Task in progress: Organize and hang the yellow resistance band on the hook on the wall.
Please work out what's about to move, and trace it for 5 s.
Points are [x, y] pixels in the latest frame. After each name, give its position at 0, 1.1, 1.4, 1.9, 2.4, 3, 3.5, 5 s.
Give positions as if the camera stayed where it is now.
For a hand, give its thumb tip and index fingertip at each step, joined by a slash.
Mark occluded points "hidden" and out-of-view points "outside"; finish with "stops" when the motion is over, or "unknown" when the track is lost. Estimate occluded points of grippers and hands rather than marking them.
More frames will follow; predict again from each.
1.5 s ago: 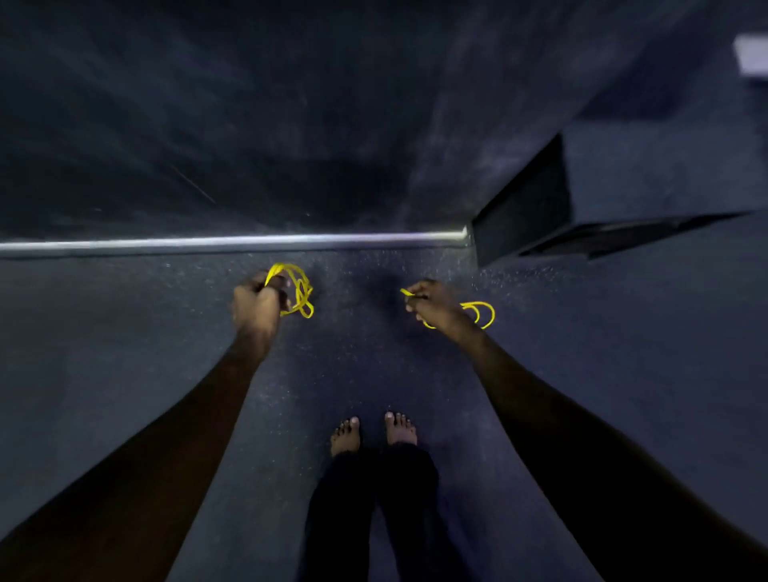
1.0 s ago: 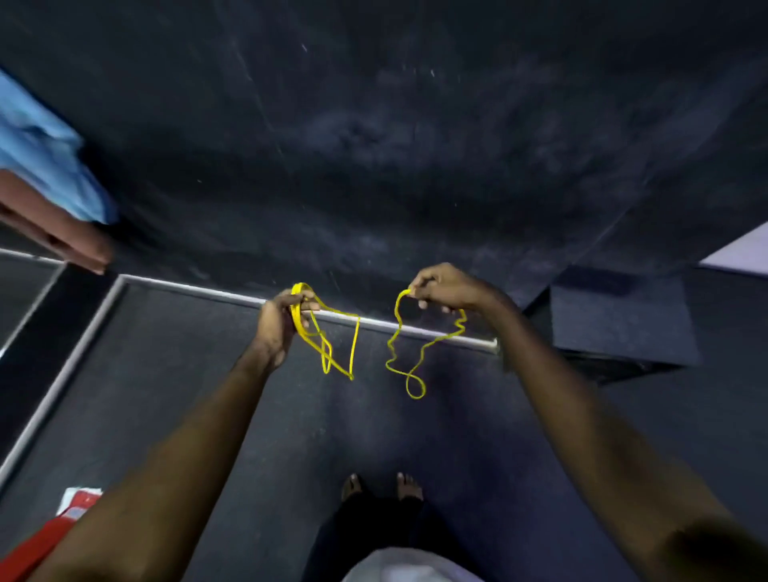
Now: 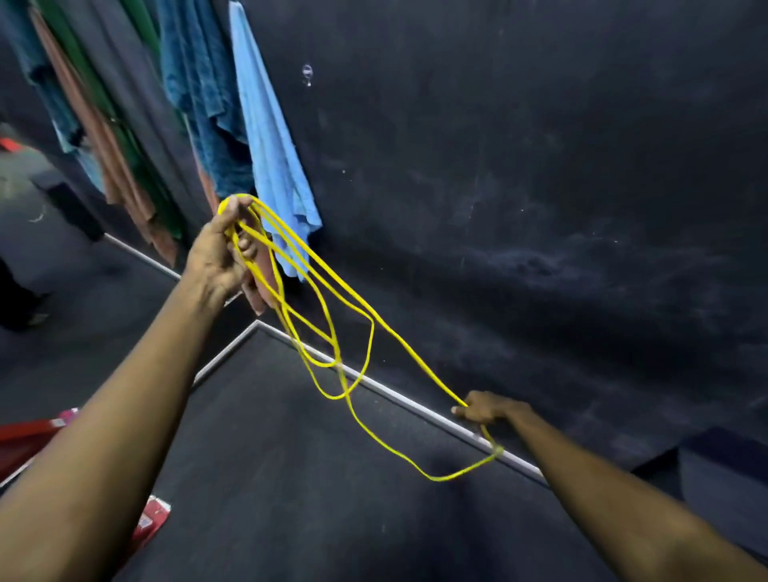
yellow resistance band: [402, 360] [358, 340] [341, 325] [307, 295] [312, 258] [287, 210] [256, 284] [249, 230]
yellow resistance band: [300, 306] [312, 338] [270, 324] [234, 333] [250, 261] [242, 226] [127, 246] [203, 172]
left hand: [239, 204]/[247, 207] [289, 250]/[298, 255] [265, 245]/[261, 254] [253, 253]/[248, 262] [245, 144]/[259, 166] [208, 108]/[217, 122] [124, 183]/[126, 176] [194, 87]/[212, 90]
right hand: [450, 410]/[470, 421] [319, 258]/[322, 278] [347, 313]/[359, 323] [327, 219]/[321, 231] [282, 169]/[290, 178] [299, 179]/[313, 200] [314, 239]/[309, 235] [258, 269]/[266, 249]

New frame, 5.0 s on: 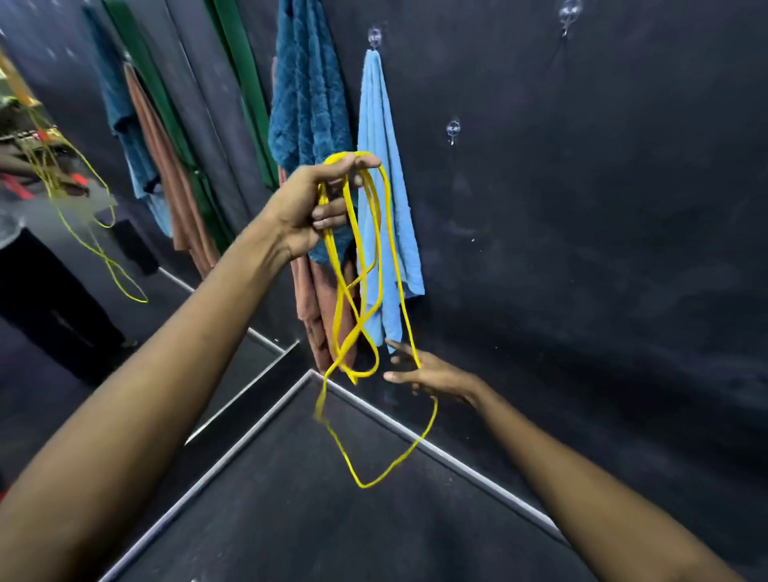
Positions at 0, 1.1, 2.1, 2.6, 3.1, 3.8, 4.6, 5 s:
yellow resistance band: [390, 336] [355, 381] [418, 357] [428, 358] [440, 373] [436, 363] [459, 268] [449, 249]
yellow resistance band: [350, 270] [228, 298] [347, 368] [376, 370] [376, 365] [360, 361] [377, 266] [366, 261]
left hand: [355, 163]/[376, 165] [261, 211]/[274, 210] [398, 284]/[387, 302] [398, 272]/[389, 288] [402, 271]/[389, 286] [371, 255]/[371, 265] [385, 158]/[390, 168] [362, 142]/[369, 147]
right hand: [385, 376]/[386, 342] [426, 385]/[433, 385] [397, 293]/[404, 277] [409, 285]/[408, 295] [419, 287]/[424, 305] [417, 240]/[413, 256] [457, 137]/[455, 133] [437, 123]/[434, 124]

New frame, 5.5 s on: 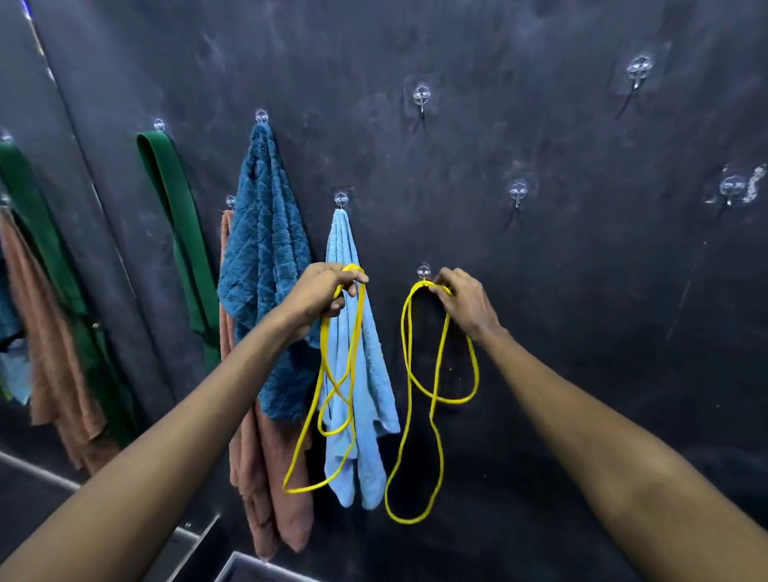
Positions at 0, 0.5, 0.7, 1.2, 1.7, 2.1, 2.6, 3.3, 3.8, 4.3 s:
yellow resistance band: [336, 384] [361, 381] [375, 380] [392, 375] [391, 358] [454, 391] [406, 421] [500, 396] [425, 363] [454, 336]
left hand: [355, 276]/[366, 282] [375, 266]/[384, 276] [387, 258]/[395, 267] [333, 256]/[310, 271] [315, 314]/[317, 332] [428, 313]/[434, 279] [407, 288]/[398, 302] [447, 293]/[450, 291] [353, 266]/[354, 270] [344, 277]/[340, 277]
right hand: [433, 289]/[438, 287] [428, 285]/[436, 277] [413, 251]/[400, 269] [462, 299]/[478, 327] [488, 277]/[486, 289] [412, 290]/[418, 298] [466, 348]/[492, 360] [440, 258]/[456, 282] [532, 341]/[555, 356] [546, 291]/[537, 297]

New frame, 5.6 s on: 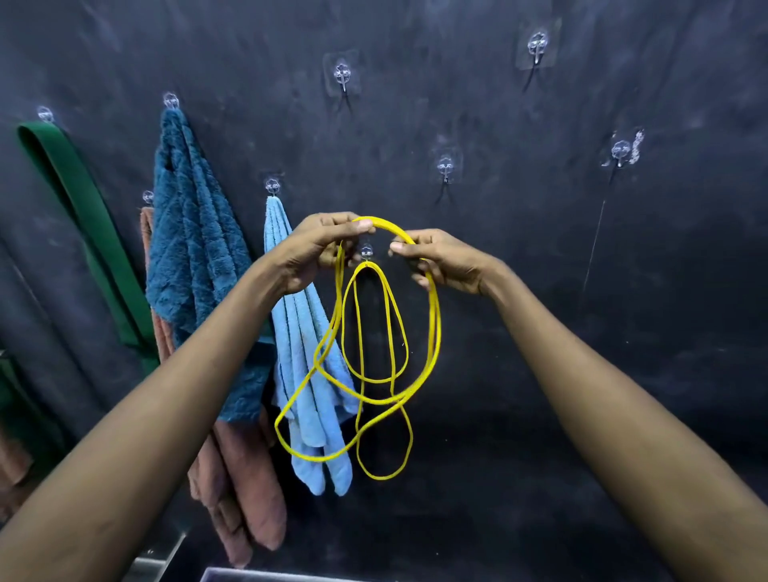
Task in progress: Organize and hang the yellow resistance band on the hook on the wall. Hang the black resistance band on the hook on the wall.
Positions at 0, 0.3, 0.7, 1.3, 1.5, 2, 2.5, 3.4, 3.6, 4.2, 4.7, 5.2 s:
yellow resistance band: [366, 348] [375, 346] [380, 333] [351, 235] [362, 243] [354, 241] [352, 239] [352, 239] hidden hidden hidden hidden
left hand: [371, 225]/[374, 234] [359, 239]/[366, 228] [335, 206]/[335, 199] [314, 62]/[314, 58] [321, 88]/[321, 88] [337, 120]/[328, 113] [312, 172]/[307, 177] [680, 410]/[690, 382] outside outside unknown
right hand: [389, 250]/[390, 253] [380, 229]/[377, 236] [374, 201]/[378, 206] [355, 60]/[361, 62] [361, 80]/[366, 80] [355, 115]/[367, 101] [408, 184]/[414, 172] outside unknown

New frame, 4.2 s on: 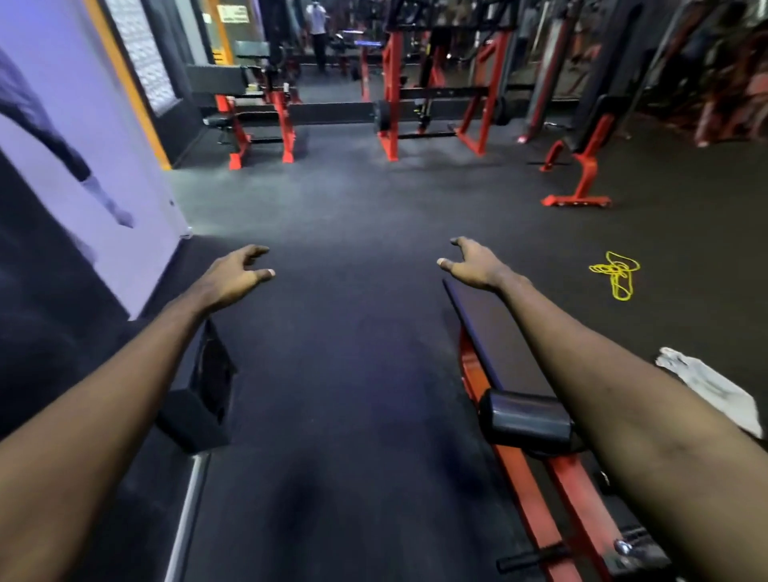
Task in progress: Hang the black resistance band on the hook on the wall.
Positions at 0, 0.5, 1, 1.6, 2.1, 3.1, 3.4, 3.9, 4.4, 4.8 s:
left hand: [273, 276]/[267, 253] [348, 199]/[351, 187] [406, 169]/[412, 161] [459, 148]/[467, 144] [503, 152]/[512, 151] [577, 158]/[586, 162] [596, 173]/[605, 178] [610, 202]/[615, 211] [598, 225]/[597, 234] [569, 272]/[564, 280]
right hand: [441, 261]/[456, 244] [479, 223]/[496, 213] [510, 199]/[526, 198] [521, 182]/[534, 184] [546, 184]/[556, 189] [584, 188]/[591, 197] [585, 200]/[589, 209] [569, 206]/[566, 211] [553, 214]/[547, 220] [541, 249]/[542, 247]

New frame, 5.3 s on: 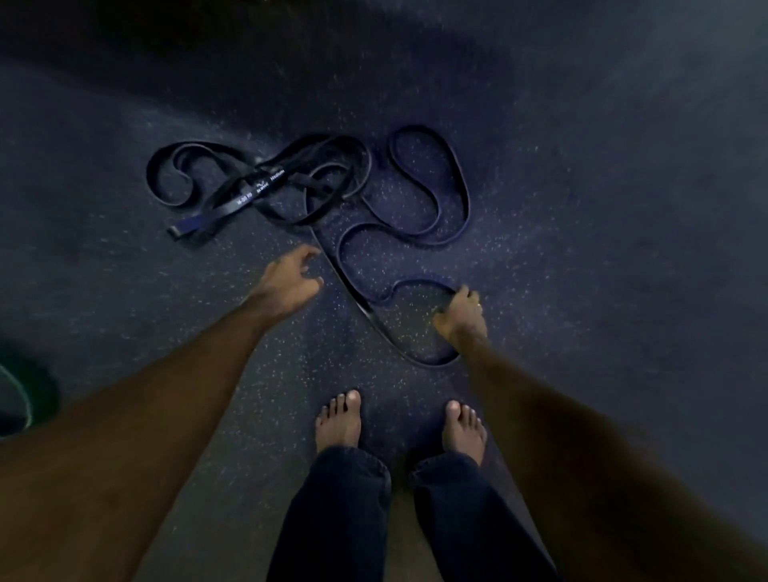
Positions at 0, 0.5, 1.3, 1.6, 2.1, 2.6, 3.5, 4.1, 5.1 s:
black resistance band: [246, 188] [249, 183] [220, 141] outside hidden hidden hidden hidden hidden
black resistance band: [394, 246] [398, 252] [409, 178] outside hidden hidden hidden hidden hidden
left hand: [318, 279]/[317, 250] [324, 228]/[314, 209] [197, 55]/[205, 111] unknown
right hand: [437, 313]/[465, 294] [461, 309]/[465, 314] [511, 179]/[517, 229] unknown

